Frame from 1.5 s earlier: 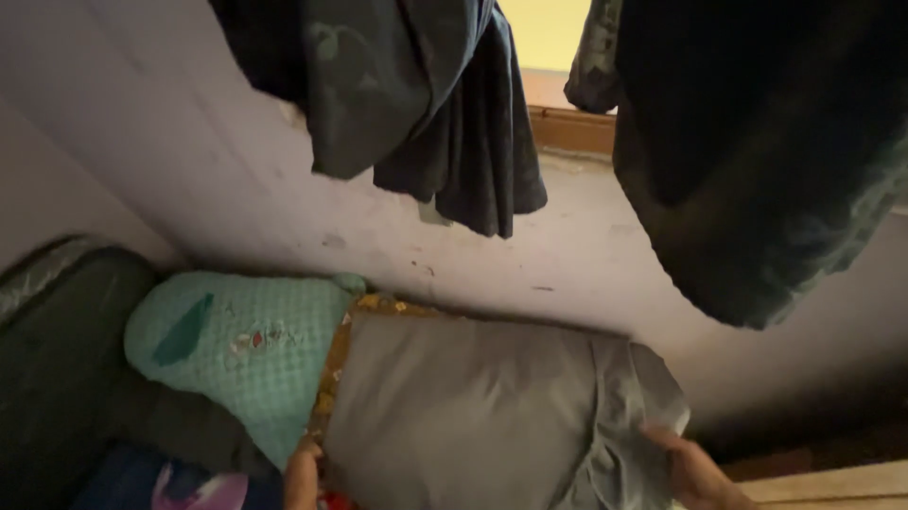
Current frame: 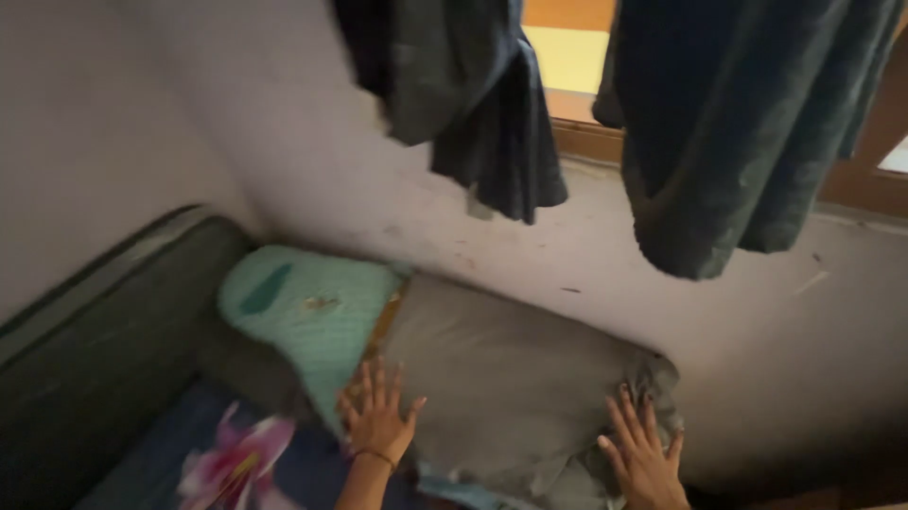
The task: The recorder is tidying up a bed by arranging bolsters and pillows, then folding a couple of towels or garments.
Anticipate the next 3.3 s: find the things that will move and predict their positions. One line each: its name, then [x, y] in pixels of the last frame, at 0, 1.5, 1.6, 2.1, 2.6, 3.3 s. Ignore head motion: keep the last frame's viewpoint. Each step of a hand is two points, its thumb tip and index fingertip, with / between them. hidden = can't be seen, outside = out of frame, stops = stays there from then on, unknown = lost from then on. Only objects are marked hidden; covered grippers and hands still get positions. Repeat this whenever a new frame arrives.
right hand: [600, 442]/[609, 397] outside outside unknown

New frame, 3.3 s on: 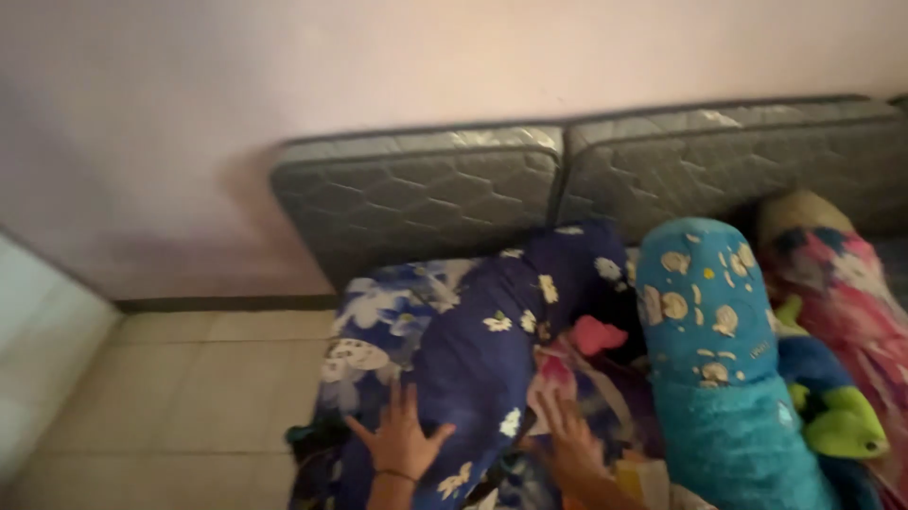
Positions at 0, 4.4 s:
left hand: [449, 434]/[406, 388] outside
right hand: [527, 447]/[538, 394] outside

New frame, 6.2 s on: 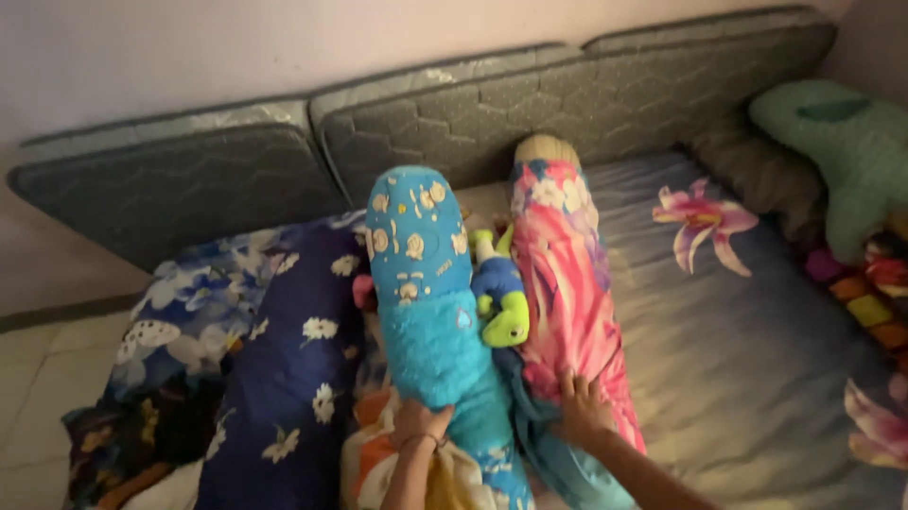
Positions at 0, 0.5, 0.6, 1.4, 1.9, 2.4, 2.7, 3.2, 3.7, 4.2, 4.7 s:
pink floral bolster: [565, 305] [565, 305] [565, 305] [565, 305] [565, 305] [565, 305] [565, 305] [579, 306] [625, 355] [625, 354] [606, 343]
left hand: [452, 404]/[419, 406] [453, 407]/[414, 403] [453, 405]/[410, 396] [468, 362]/[432, 328] [463, 382]/[424, 349] [468, 381]/[426, 347] [491, 399]/[430, 355] [470, 414]/[440, 369] [487, 444]/[444, 390] [487, 444]/[444, 392] [477, 363]/[459, 360]
right hand: [553, 431]/[566, 367] [549, 428]/[563, 372] [551, 429]/[565, 372] [564, 427]/[559, 371] [564, 424]/[559, 371] [560, 429]/[556, 374] [543, 461]/[558, 382] [570, 433]/[567, 387] outside/[592, 468] outside/[583, 462] [611, 363]/[615, 356]

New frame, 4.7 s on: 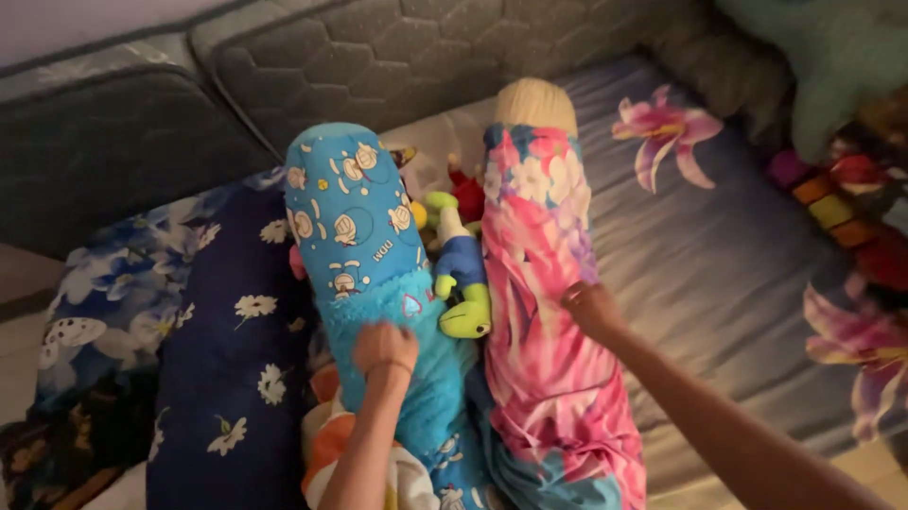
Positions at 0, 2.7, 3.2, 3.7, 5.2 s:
pink floral bolster: [546, 297] [458, 117] [472, 192] [450, 202] [631, 189]
right hand: [561, 311]/[565, 303] [623, 114]/[587, 105] [591, 257]/[581, 261] [608, 224]/[595, 231] outside

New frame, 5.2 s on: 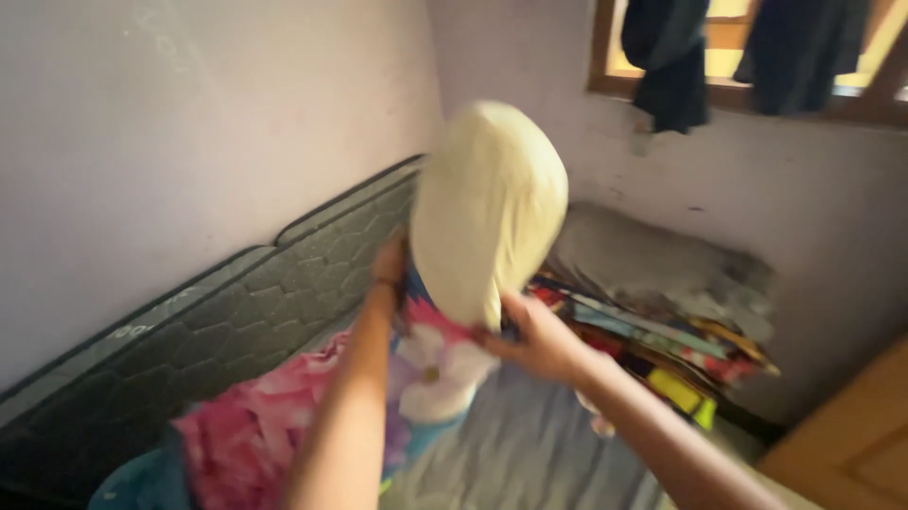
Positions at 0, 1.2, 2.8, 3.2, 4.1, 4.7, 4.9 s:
pink floral bolster: [397, 375] [469, 352] [464, 320] [406, 352] [252, 356] [250, 395] [245, 388]
left hand: [407, 238]/[411, 225] [299, 157]/[312, 170] [403, 306]/[399, 297] [323, 367]/[327, 348] [108, 462]/[116, 442] [113, 492]/[118, 483] [103, 505]/[108, 498]
right hand: [482, 341]/[470, 299] [543, 129]/[541, 117] [558, 215]/[541, 196] [517, 463]/[494, 439] [278, 294]/[271, 283] [329, 315]/[321, 330] [335, 315]/[326, 319]

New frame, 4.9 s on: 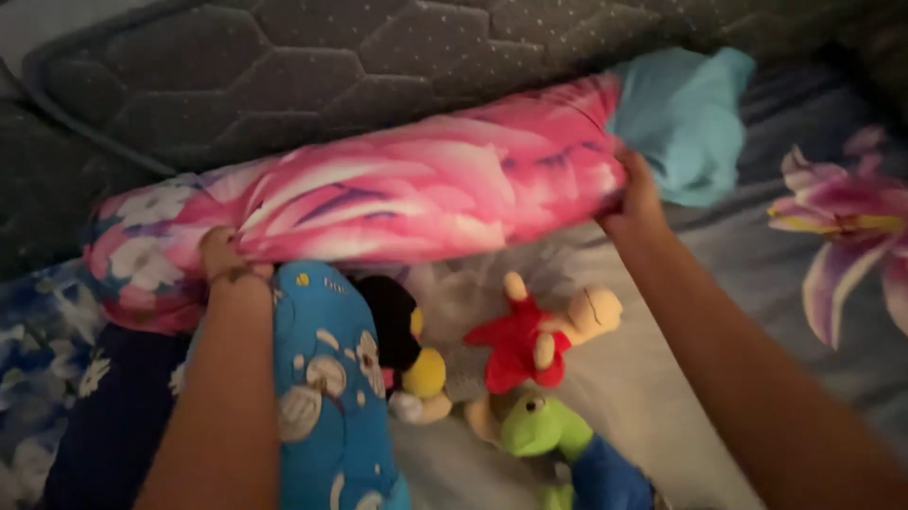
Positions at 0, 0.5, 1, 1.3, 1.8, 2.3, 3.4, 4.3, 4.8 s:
pink floral bolster: [426, 184] [430, 201] [412, 214] stops
turquoise cartoon-print bolster: [329, 432] [329, 432] [329, 432] outside outside outside stops
navy daisy-print bolster: [121, 418] [121, 418] [121, 418] [121, 418] [121, 418] outside outside outside [413, 508]
left hand: [230, 244]/[238, 237] [266, 246]/[265, 239] [263, 256]/[257, 244] [314, 450]/[325, 419] outside outside outside outside outside
right hand: [621, 155]/[597, 149] [622, 223]/[613, 211] [453, 477]/[464, 424] outside/[411, 492] outside outside [171, 470]/[183, 473] outside [750, 492]/[685, 428]

